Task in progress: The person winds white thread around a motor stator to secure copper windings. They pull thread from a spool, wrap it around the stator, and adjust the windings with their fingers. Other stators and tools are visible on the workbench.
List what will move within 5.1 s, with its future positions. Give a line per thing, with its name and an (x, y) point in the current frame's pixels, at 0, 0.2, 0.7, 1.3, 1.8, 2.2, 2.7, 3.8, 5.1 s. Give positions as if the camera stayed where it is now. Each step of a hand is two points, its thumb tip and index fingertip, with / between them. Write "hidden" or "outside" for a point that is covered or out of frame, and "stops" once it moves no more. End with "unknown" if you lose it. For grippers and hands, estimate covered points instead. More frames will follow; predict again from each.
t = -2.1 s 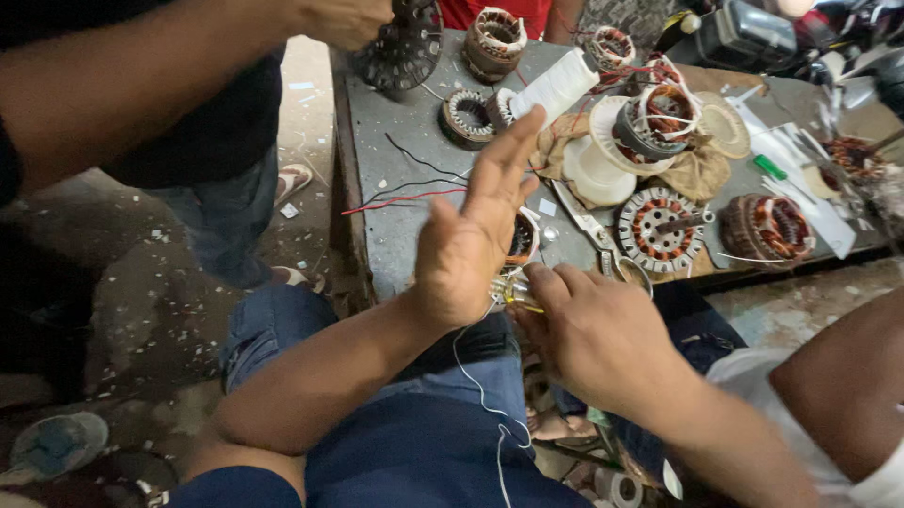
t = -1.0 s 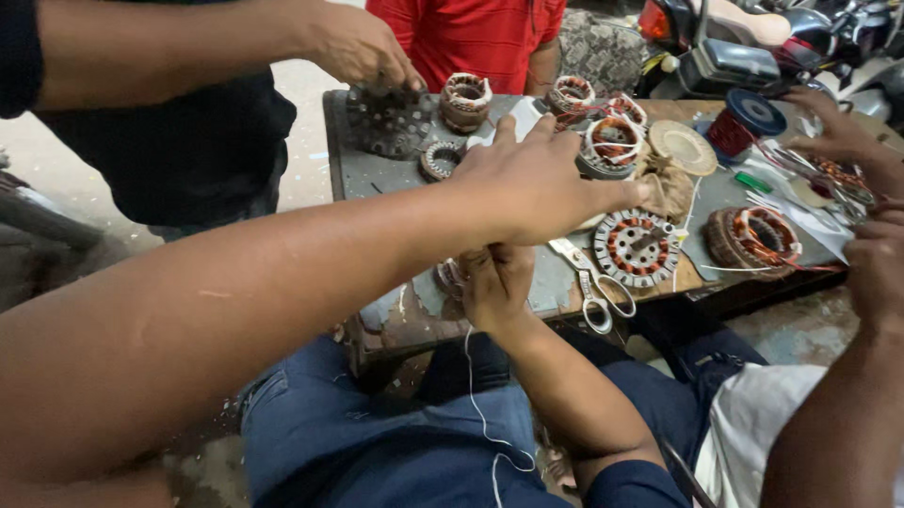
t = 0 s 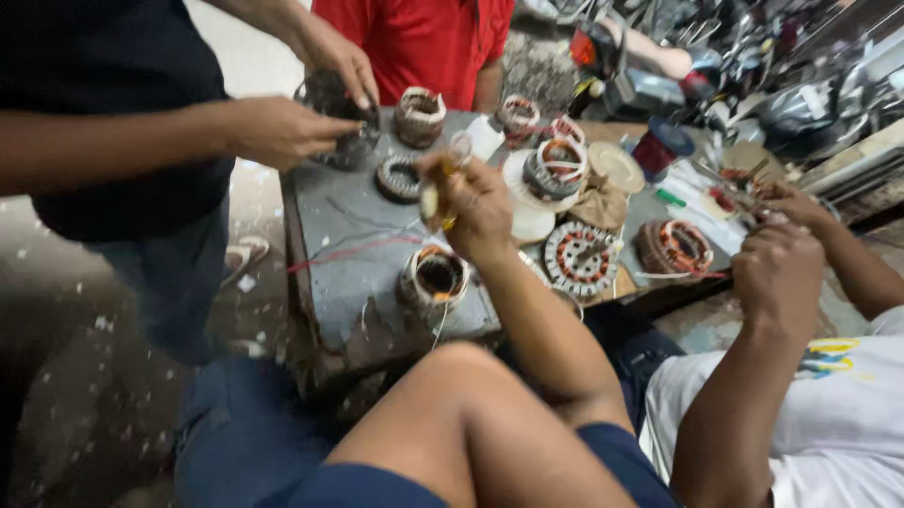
small glass bottle of amber liquid: (438, 195) (406, 204) (466, 192) (502, 207) (493, 238) (467, 245) hidden (475, 163) (511, 117)
left hand: (402, 123)/(420, 135) (339, 117)/(358, 142) (344, 114)/(363, 142) (363, 145)/(373, 160) (470, 278)/(468, 243) (471, 263)/(469, 235) (524, 170)/(561, 136) (497, 165)/(511, 160) (512, 96)/(519, 107)
right hand: (454, 190)/(418, 177) (423, 203)/(395, 189) (492, 168)/(451, 155) (534, 193)/(489, 181) (499, 256)/(470, 240) (602, 169)/(506, 135) (575, 222)/(525, 164) (427, 126)/(441, 141) (785, 302)/(790, 278)

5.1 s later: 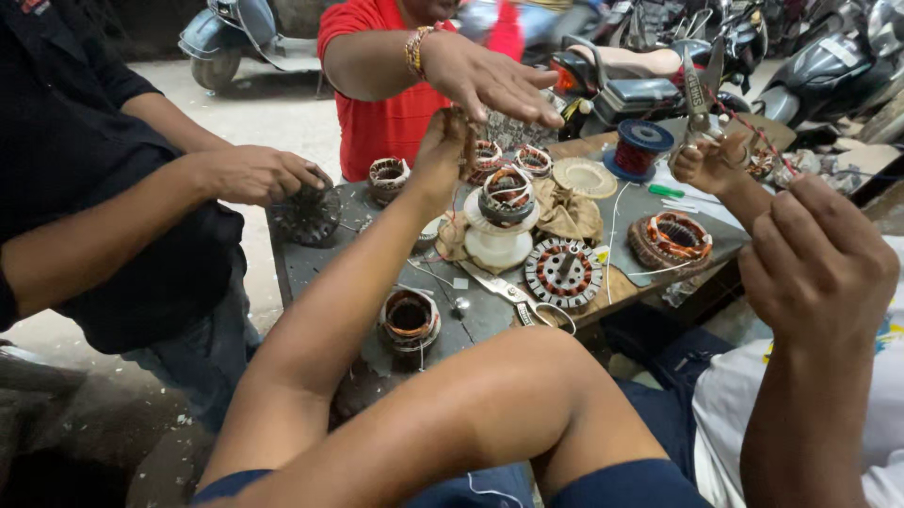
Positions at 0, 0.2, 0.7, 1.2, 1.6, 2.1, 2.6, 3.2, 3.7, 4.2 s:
small glass bottle of amber liquid: (463, 130) (459, 128) (431, 149) (428, 174) (416, 174) (401, 174) (405, 167) (438, 147) (466, 129) (451, 334)
left hand: (455, 112)/(469, 118) (443, 106)/(460, 117) (427, 109)/(429, 100) (434, 141)/(430, 125) (362, 182)/(346, 178) (317, 131)/(359, 137) (326, 141)/(363, 146) (469, 42)/(430, 59) (218, 80)/(280, 76) (437, 366)/(428, 326)
right hand: (756, 214)/(754, 188) (748, 225)/(743, 195) (470, 329)/(465, 316) (446, 172)/(439, 156) (420, 192)/(412, 181) (415, 185)/(401, 165) (420, 166)/(403, 160) (414, 138)/(401, 125) (477, 115)/(468, 93) (471, 340)/(452, 312)

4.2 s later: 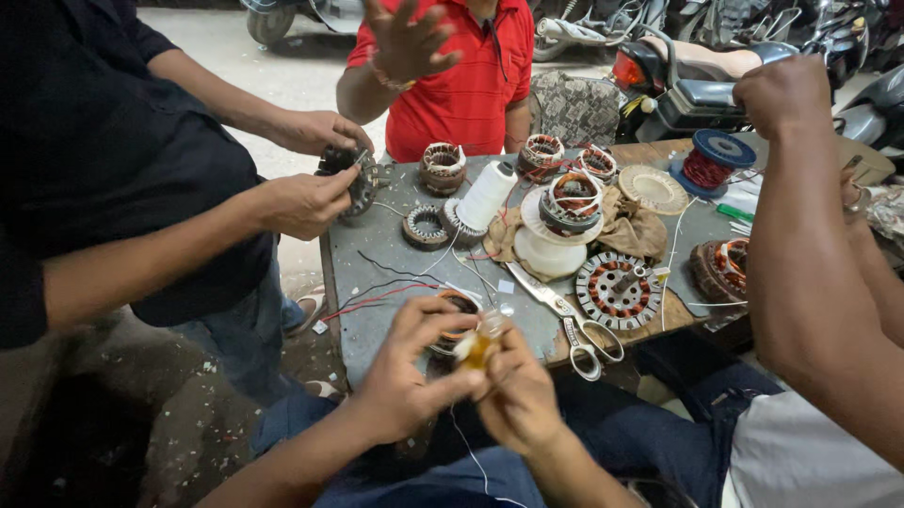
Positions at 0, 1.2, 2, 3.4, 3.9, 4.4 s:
small glass bottle of amber liquid: (482, 343) (424, 359) (445, 356) (449, 353) (460, 353) (479, 336)
small silver bottle cap: (506, 312) (539, 295) (487, 350) (476, 348) (491, 348) (512, 330)
left hand: (463, 376)/(459, 330) (442, 381)/(442, 346) (462, 377)/(461, 334) (453, 367)/(454, 334) (459, 370)/(463, 334) (468, 357)/(459, 322)
right hand: (502, 354)/(484, 316) (530, 308)/(533, 286) (506, 360)/(489, 331) (483, 359)/(504, 341) (487, 359)/(502, 338) (520, 314)/(516, 343)

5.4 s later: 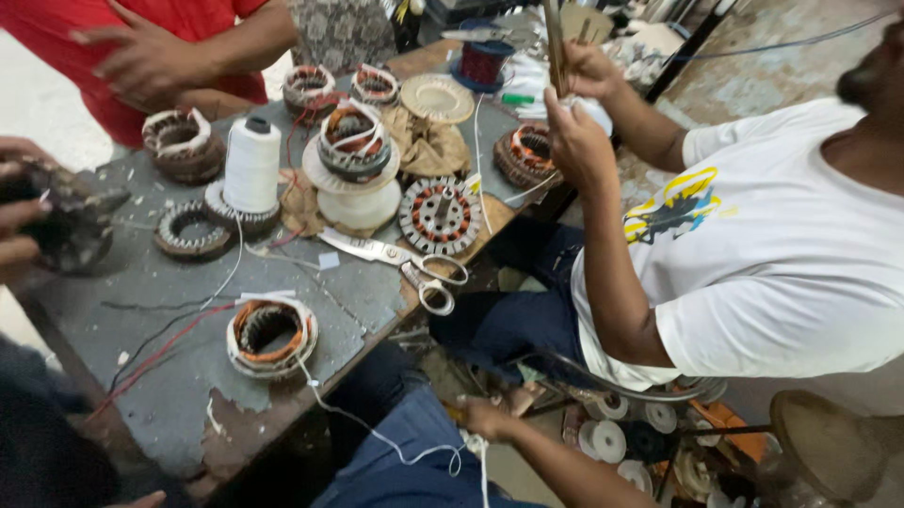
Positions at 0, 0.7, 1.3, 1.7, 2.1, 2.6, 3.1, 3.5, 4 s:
small glass bottle of amber liquid: (456, 413) (469, 404) (453, 407) (442, 409) (422, 392) (440, 387) hidden hidden hidden
left hand: (215, 491)/(190, 455) outside outside outside outside outside outside outside (259, 475)/(239, 466)
right hand: (453, 426)/(440, 407) (456, 416)/(448, 405) (443, 429)/(438, 419) (443, 426)/(433, 424) (424, 399)/(414, 383) (435, 407)/(443, 406) (441, 414)/(442, 407) (444, 413)/(443, 414) (420, 371)/(421, 361)

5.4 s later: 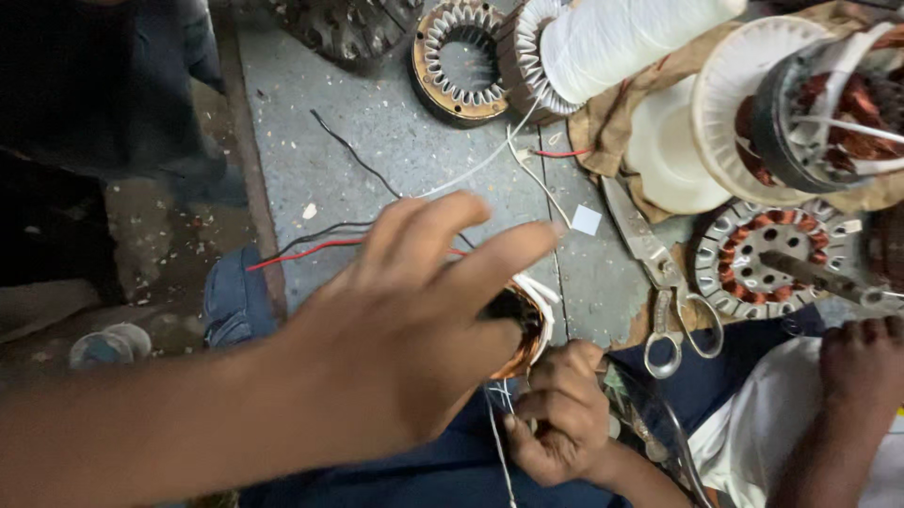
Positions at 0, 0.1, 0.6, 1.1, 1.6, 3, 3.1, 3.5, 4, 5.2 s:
length of white thread: (497, 416) (499, 420) (509, 415) (507, 493) outside (560, 463) (550, 492) (537, 457) (536, 467) outside
left hand: (498, 366)/(478, 351) (508, 353)/(494, 331) (474, 356)/(493, 337) (517, 431)/(502, 419) (496, 464)/(484, 462) (489, 432)/(478, 428) (491, 427)/(482, 425) (432, 391)/(466, 402) (478, 409)/(465, 400) (514, 432)/(503, 448)
right hand: (508, 418)/(523, 409) (510, 408)/(526, 400) (519, 423)/(529, 424) (503, 431)/(511, 424) (544, 432)/(514, 423) outside/(593, 507) (665, 468)/(608, 481) (657, 404)/(603, 429) (644, 454)/(587, 453) (534, 406)/(540, 398)

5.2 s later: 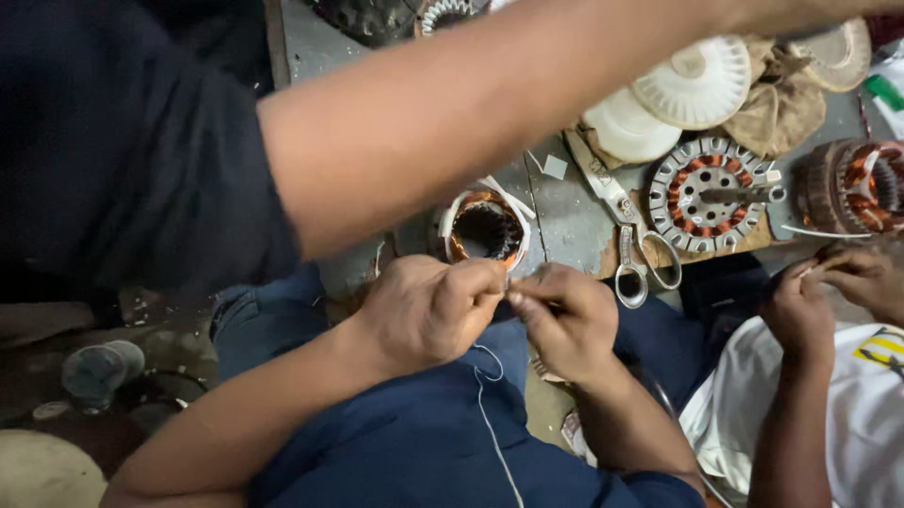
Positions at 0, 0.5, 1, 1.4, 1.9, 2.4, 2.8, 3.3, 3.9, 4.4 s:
copper-wound stator with red and black lead wires: (483, 231) (483, 231) (483, 231) (483, 231) (483, 231) (483, 231) (474, 235) (500, 285) (499, 294) hidden
length of white thread: (487, 360) (484, 343) (491, 346) (492, 321) (526, 410) (496, 335) (503, 340) (586, 299) (557, 300) (563, 309)
left hand: (501, 289)/(490, 271) (496, 297)/(480, 260) (505, 296)/(508, 279) (466, 281)/(467, 263) (480, 275)/(498, 248) (455, 261)/(450, 191) (475, 283)/(427, 208) (496, 336)/(489, 266) (483, 352)/(480, 289) (483, 366)/(492, 300)
right hand: (518, 296)/(522, 283) (519, 286)/(521, 277) (522, 286)/(532, 297) (522, 300)/(533, 296) (494, 376)/(496, 354) (803, 253)/(826, 248) (825, 290)/(841, 285) (654, 253)/(663, 241) (559, 313)/(573, 305) (551, 320)/(562, 313)

